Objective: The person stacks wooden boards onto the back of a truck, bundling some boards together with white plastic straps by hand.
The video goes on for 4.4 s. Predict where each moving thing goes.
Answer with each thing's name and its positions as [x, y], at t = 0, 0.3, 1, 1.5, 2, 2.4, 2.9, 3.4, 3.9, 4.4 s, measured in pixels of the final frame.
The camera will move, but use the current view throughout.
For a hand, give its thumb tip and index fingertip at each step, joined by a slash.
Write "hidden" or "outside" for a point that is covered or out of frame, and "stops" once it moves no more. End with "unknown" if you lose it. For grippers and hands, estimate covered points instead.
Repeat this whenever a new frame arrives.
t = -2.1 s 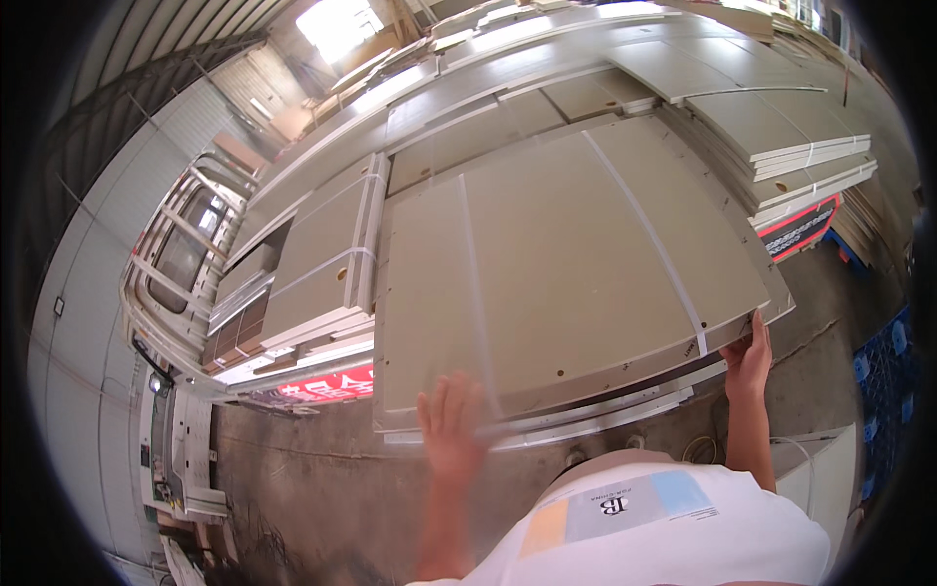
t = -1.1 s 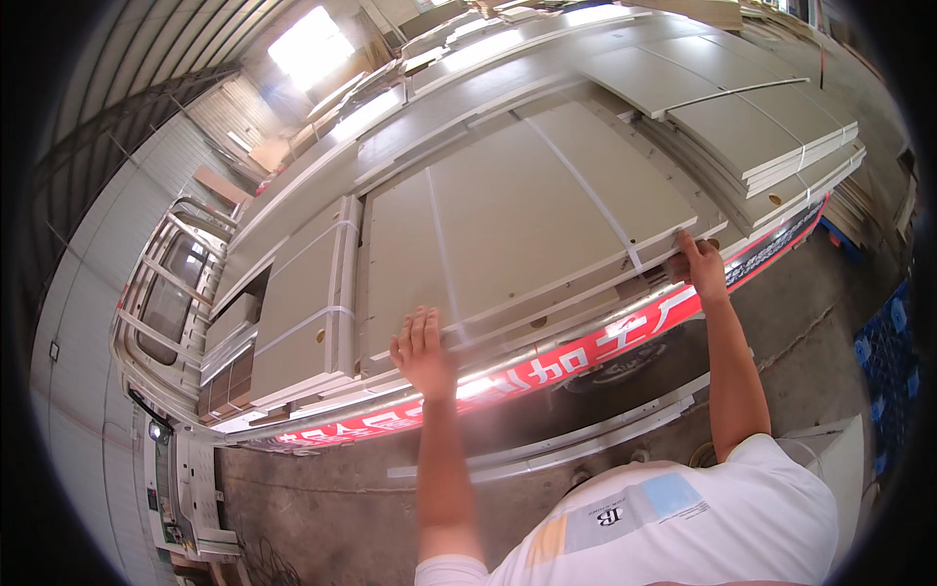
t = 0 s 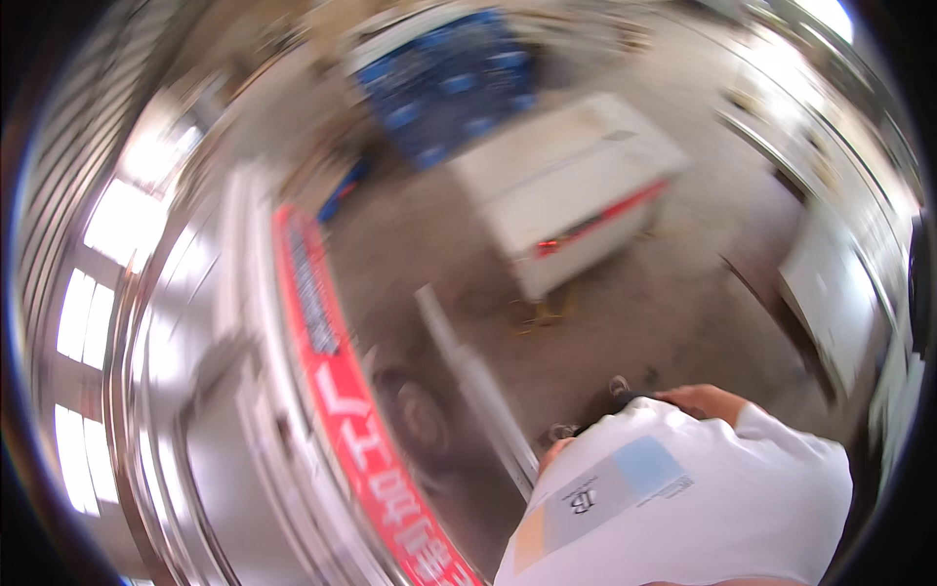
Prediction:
small board with printed film: [823, 293] [823, 293] [823, 293] [823, 293] [809, 285] [782, 236] [778, 228] stops
beige door panel with hinge holes and printed back: hidden [837, 295] [837, 295] [837, 295] [837, 295] [837, 295] [837, 295] [799, 293] [811, 279] [829, 300]
left hand: [571, 458]/[564, 448] [600, 425]/[593, 418] [747, 346]/[741, 348] [771, 294]/[759, 296] [771, 280]/[763, 290] [738, 238]/[730, 247] [758, 270]/[751, 268] [790, 285]/[780, 281] [797, 302]/[788, 302] [814, 316]/[804, 324]
right hand: [661, 410]/[669, 410] [704, 429]/[695, 445] [761, 437]/[755, 443] [798, 408]/[793, 415] [813, 342]/[803, 356] [791, 284]/[787, 299] [789, 339]/[786, 346] [790, 363]/[786, 367] [792, 338]/[795, 354] [848, 385]/[849, 383]

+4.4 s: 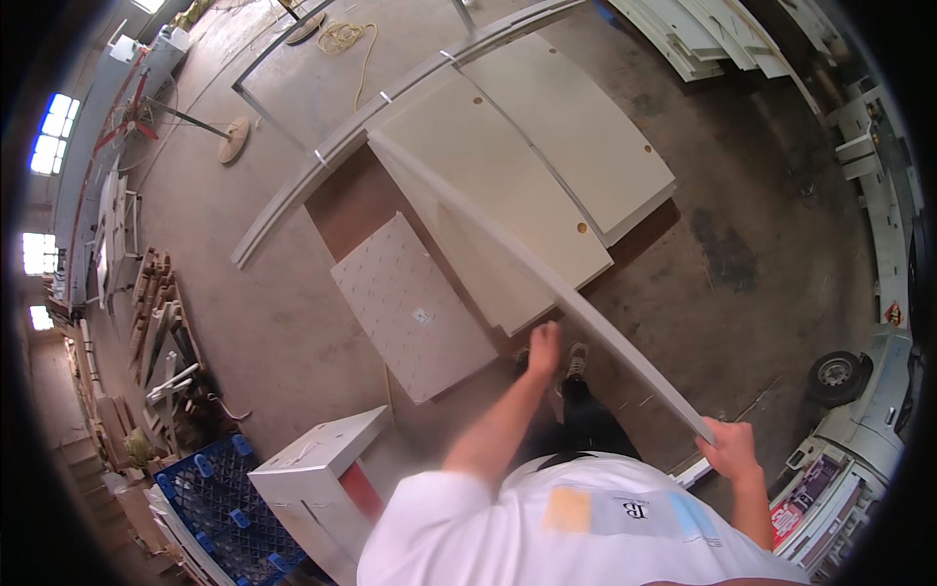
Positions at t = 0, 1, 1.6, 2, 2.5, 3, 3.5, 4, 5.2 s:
beige door panel with hinge holes and printed back: [542, 275] [434, 397] [405, 515] [393, 537] [371, 529] [368, 550] stops
beige door panel with hinge holes: [490, 183] [490, 183] [490, 183] [490, 183] [490, 183] [490, 183] [483, 211] [504, 220] [396, 502]
left hand: [557, 326]/[558, 330] [448, 492]/[456, 465] [421, 556]/[424, 544] [465, 556]/[471, 552] [427, 545]/[415, 553] [564, 463]/[561, 457] [556, 452]/[557, 451] [495, 351]/[482, 354] [491, 533]/[505, 524]
right hand: [700, 443]/[700, 426] [678, 314]/[658, 299] [425, 448]/[440, 435] [464, 494]/[483, 496] [547, 449]/[553, 448] [588, 312]/[595, 321] [585, 226]/[593, 228] [609, 243]/[608, 249] [474, 448]/[495, 433]

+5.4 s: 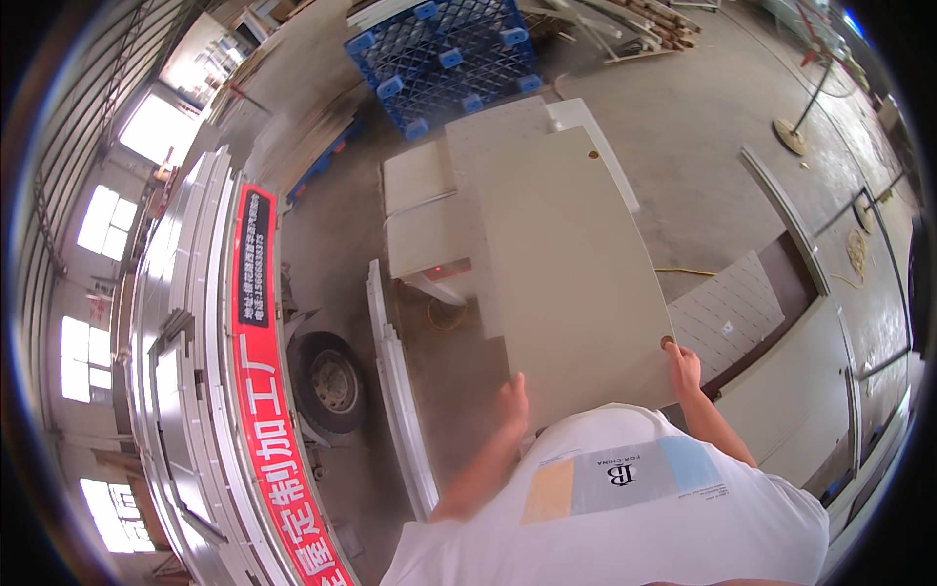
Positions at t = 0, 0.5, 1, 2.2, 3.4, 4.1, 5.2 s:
beige door panel with hinge holes: [574, 271] [523, 226] [523, 211] [528, 234] [522, 215] stops
white plastic strap: [422, 204] [422, 204] [422, 204] [422, 204] [484, 167] [506, 142] [500, 158]
left hand: [521, 376]/[523, 386] [476, 315]/[479, 331] [496, 333]/[477, 332] [499, 373]/[486, 376] [451, 164]/[461, 156] [392, 162]/[392, 156] [404, 169]/[406, 164]
right hand: [670, 345]/[670, 357] [617, 282]/[613, 295] [623, 295]/[635, 291] [631, 311]/[632, 324] [506, 161]/[502, 157] [616, 144]/[615, 147] [590, 166]/[591, 168]

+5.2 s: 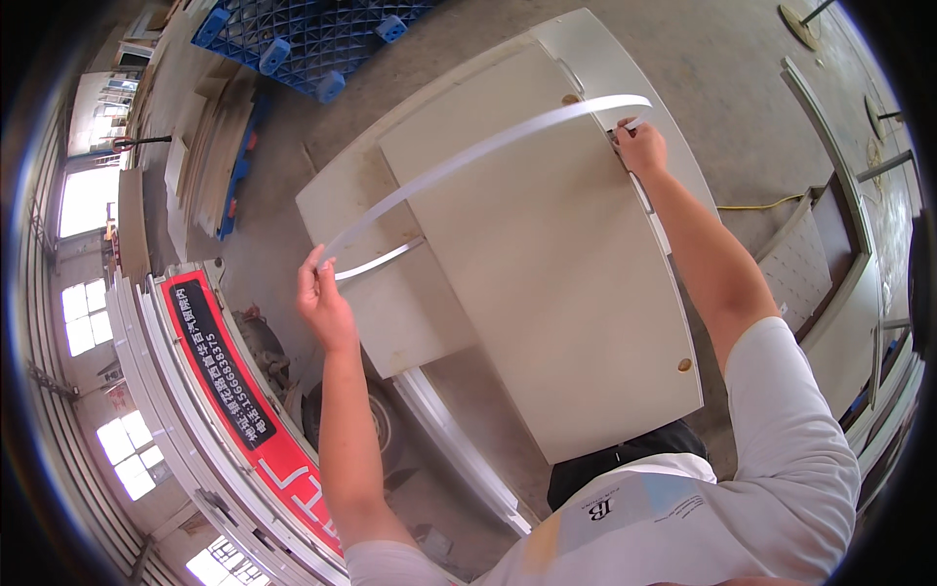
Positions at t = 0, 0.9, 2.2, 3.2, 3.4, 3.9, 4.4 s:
white plastic strap: [476, 151] [579, 111] [514, 169] [486, 156] [438, 62] stops
left hand: [324, 264]/[322, 247] [507, 204]/[503, 207] [384, 216]/[384, 227] [378, 241]/[358, 233] [431, 283]/[412, 273] [551, 424]/[533, 428] [557, 414]/[543, 416]
right hand: [624, 125]/[623, 125] [609, 149]/[605, 146] [644, 119]/[647, 116] [649, 182]/[654, 167] [672, 260]/[676, 251] [678, 352]/[682, 351] [692, 349]/[687, 357]

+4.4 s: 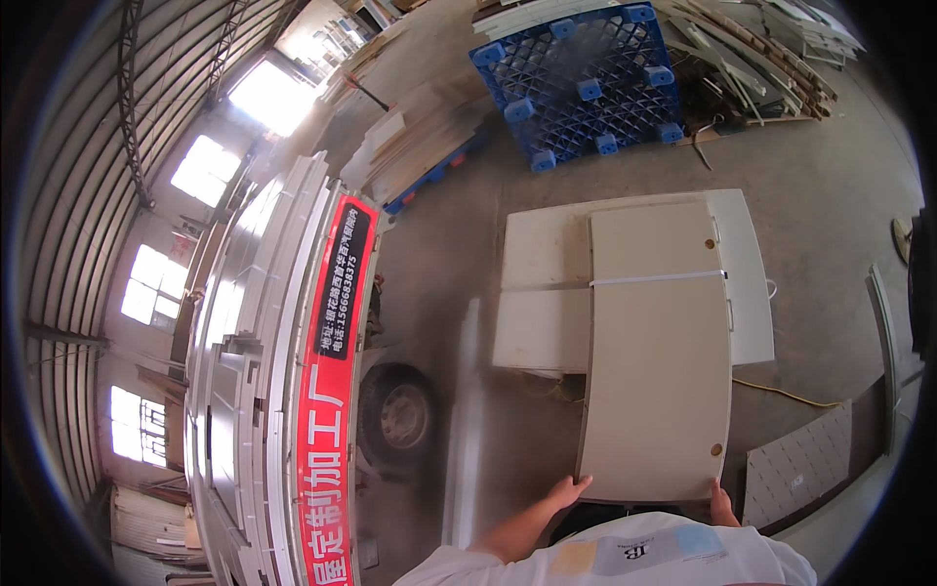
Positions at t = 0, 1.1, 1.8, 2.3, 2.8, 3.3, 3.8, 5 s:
beige door panel with hinge holes: [659, 352] [661, 335] [653, 258] stops
white plastic strap: hidden hidden [544, 291] [561, 311] [557, 235] [620, 320] [630, 307] [648, 312]
left hand: [591, 476]/[573, 480] [579, 472]/[559, 473] [586, 382]/[581, 375] [503, 301]/[508, 310] [537, 251]/[542, 239] [508, 256]/[508, 249] [533, 235]/[531, 232] [616, 355]/[615, 350]
right hand: [716, 478]/[707, 490] [720, 473]/[710, 483] [732, 383]/[725, 397] [699, 413]/[701, 416] [604, 279]/[601, 260] [747, 318]/[745, 315] [757, 287]/[756, 278] [725, 381]/[726, 395]

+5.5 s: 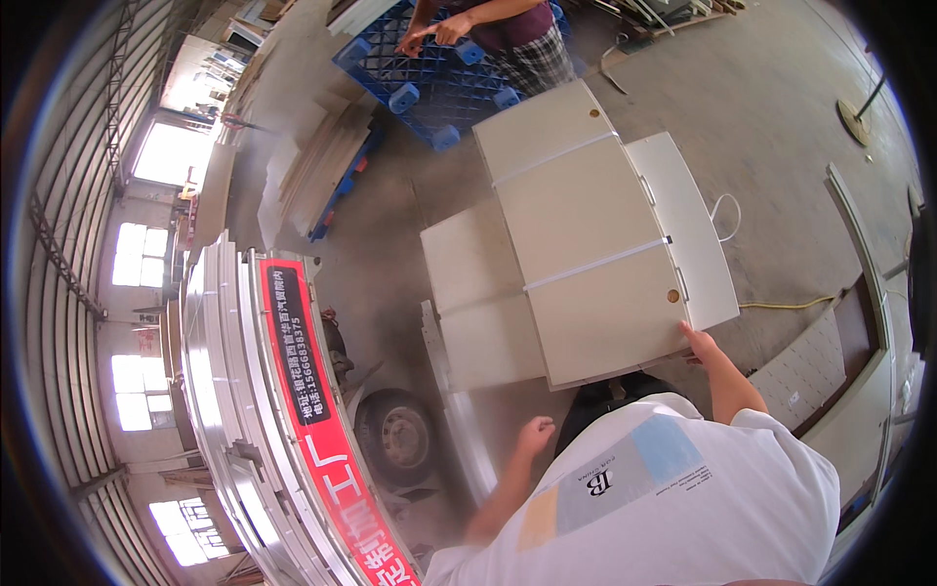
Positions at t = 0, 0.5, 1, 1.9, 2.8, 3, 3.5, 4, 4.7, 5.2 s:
beige door panel with hinge holes: [581, 234] [581, 226] [578, 230] [528, 379] [425, 489] [404, 511] [321, 566] [296, 563] [276, 534] [258, 513]
left hand: [553, 425]/[550, 419] [565, 421]/[566, 419] [609, 364]/[616, 371] [493, 446]/[500, 441] [433, 579]/[441, 576] outside outside outside [308, 585]/[295, 582] [285, 556]/[275, 554]
right hand: [680, 324]/[685, 336] [685, 318]/[689, 328] [690, 313]/[694, 328] [592, 414]/[589, 426] [490, 364]/[494, 362] [430, 392]/[433, 388] [310, 512]/[314, 506] [285, 524]/[288, 522] [257, 488]/[246, 479] [255, 492]/[240, 477]

